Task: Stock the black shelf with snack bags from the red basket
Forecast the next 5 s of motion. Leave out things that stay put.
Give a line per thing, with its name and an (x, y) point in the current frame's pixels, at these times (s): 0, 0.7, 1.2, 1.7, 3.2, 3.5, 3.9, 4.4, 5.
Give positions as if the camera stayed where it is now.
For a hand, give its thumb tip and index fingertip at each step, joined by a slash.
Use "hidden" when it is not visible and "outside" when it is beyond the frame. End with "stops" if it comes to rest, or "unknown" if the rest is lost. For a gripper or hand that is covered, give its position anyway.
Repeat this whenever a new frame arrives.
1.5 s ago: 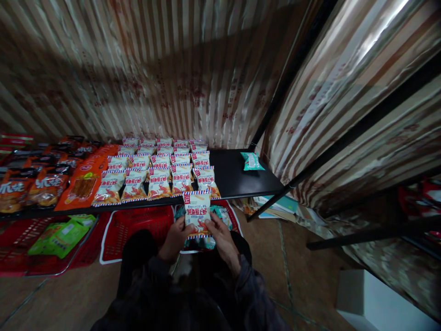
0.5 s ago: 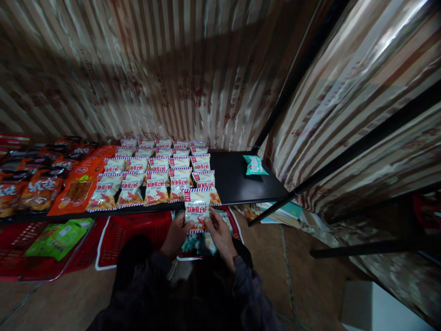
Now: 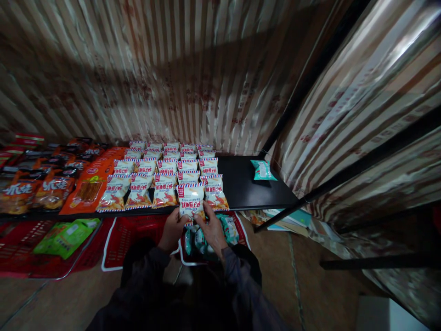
white snack bag with striped edges: (191, 202) (188, 202) (188, 202) (188, 200) (190, 195) (191, 194) (191, 193) (192, 187) (191, 186)
white snack bag with striped edges: (215, 192) (215, 192) (215, 192) (215, 192) (213, 192) (213, 191) (214, 191) (213, 184) (211, 183)
left hand: (190, 216)/(189, 209) (186, 216)/(185, 210) (186, 215)/(185, 210) (186, 212)/(183, 205) (186, 207)/(182, 193) (193, 208)/(195, 196) (198, 207)/(195, 194) (197, 201)/(196, 187) (196, 199)/(197, 187)
right hand: (196, 216)/(201, 201) (193, 216)/(198, 202) (193, 216)/(198, 202) (193, 212)/(198, 198) (207, 199)/(218, 186) (207, 199)/(218, 186) (208, 199)/(219, 187) (209, 192)/(220, 180) (205, 190)/(216, 178)

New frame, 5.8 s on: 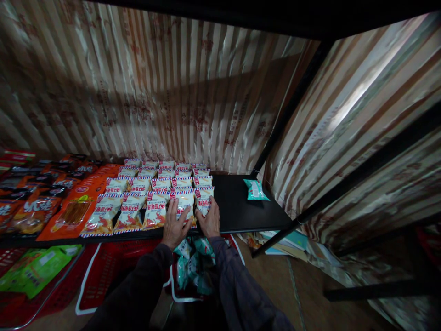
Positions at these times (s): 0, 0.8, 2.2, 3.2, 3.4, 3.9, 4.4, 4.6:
right hand: (199, 209)/(211, 197) (198, 208)/(208, 196) (198, 209)/(210, 196) (190, 217)/(191, 203) (188, 214)/(190, 200) (192, 212)/(194, 198) (205, 210)/(205, 198) (204, 209)/(204, 196)

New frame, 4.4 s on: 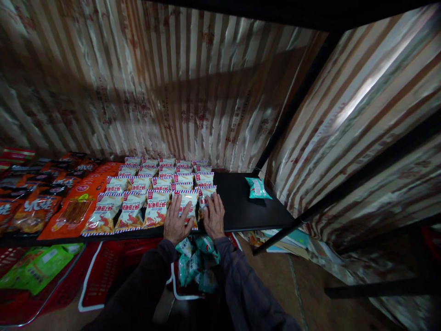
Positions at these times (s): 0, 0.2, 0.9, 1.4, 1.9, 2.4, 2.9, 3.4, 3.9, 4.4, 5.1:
left hand: (191, 218)/(191, 203) (190, 217)/(191, 203) (189, 216)/(190, 203) (189, 217)/(190, 203) (190, 217)/(190, 203) (181, 221)/(182, 206) (175, 237)/(179, 222) (166, 215)/(174, 209) (174, 175)/(177, 176) (172, 173)/(175, 172) (179, 188)/(184, 184)
right hand: (207, 209)/(207, 197) (206, 208)/(206, 195) (206, 205)/(210, 193) (204, 208)/(208, 196) (203, 217)/(206, 202) (190, 224)/(187, 209) unknown

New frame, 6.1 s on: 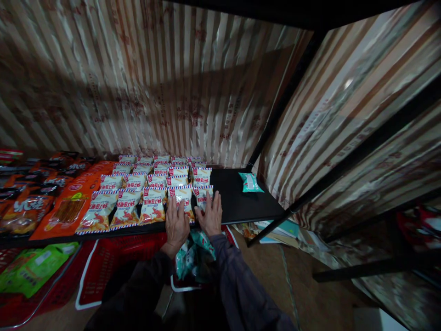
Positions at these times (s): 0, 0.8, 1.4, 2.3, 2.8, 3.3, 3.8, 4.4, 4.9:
right hand: (199, 208)/(207, 193) (198, 202)/(204, 189) (203, 198)/(210, 188) (201, 202)/(207, 190) stops

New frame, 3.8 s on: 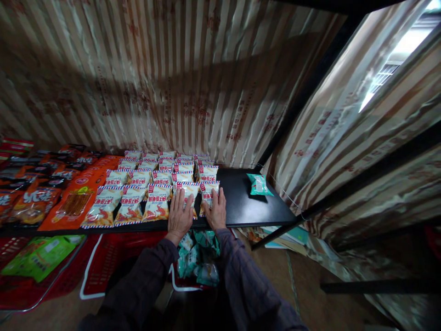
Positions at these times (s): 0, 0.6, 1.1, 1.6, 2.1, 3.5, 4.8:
right hand: (205, 201)/(212, 190) (203, 206)/(214, 193) (206, 204)/(216, 191) (203, 203)/(214, 190) (205, 201)/(219, 187) (207, 193)/(223, 181) (200, 211)/(208, 196)

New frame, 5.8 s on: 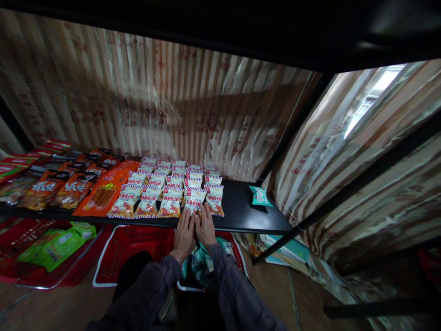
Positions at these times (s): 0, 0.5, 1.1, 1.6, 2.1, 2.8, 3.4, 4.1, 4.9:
left hand: (191, 228)/(195, 213) (191, 228)/(193, 213) (178, 215)/(178, 203) (181, 209)/(173, 197) (179, 209)/(172, 197) (179, 203)/(176, 193) (179, 203)/(176, 193) (180, 204)/(178, 194) (186, 210)/(185, 197)
right hand: (198, 216)/(200, 203) (193, 214)/(194, 202) (190, 212)/(190, 200) (188, 209)/(188, 199) (189, 209)/(189, 199) (188, 208)/(188, 196) (188, 207)/(188, 196) (187, 209)/(188, 196) (192, 209)/(192, 196)

